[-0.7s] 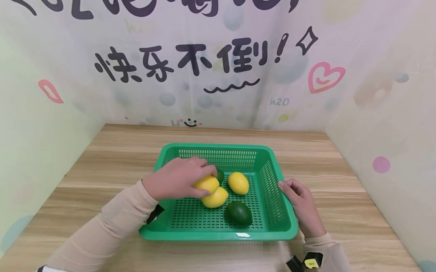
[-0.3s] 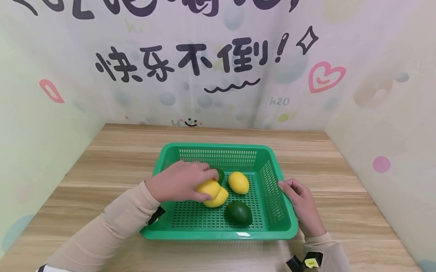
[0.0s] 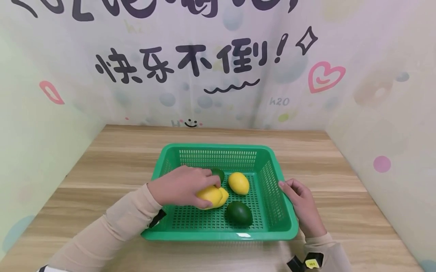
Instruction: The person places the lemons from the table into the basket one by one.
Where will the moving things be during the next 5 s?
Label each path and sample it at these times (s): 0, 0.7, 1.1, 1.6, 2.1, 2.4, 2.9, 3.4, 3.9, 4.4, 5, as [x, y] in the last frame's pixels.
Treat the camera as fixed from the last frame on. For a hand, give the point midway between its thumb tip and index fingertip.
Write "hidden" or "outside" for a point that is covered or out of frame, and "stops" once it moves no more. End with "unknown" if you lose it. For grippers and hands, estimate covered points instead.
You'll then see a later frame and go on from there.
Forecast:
yellow lemon: [208, 197] [208, 205] [210, 207] [209, 210] [209, 212] [208, 213] [208, 215] [207, 216] stops
left hand: [212, 197] [214, 205] [214, 207] [213, 210] [212, 214] [211, 213] [211, 216] stops

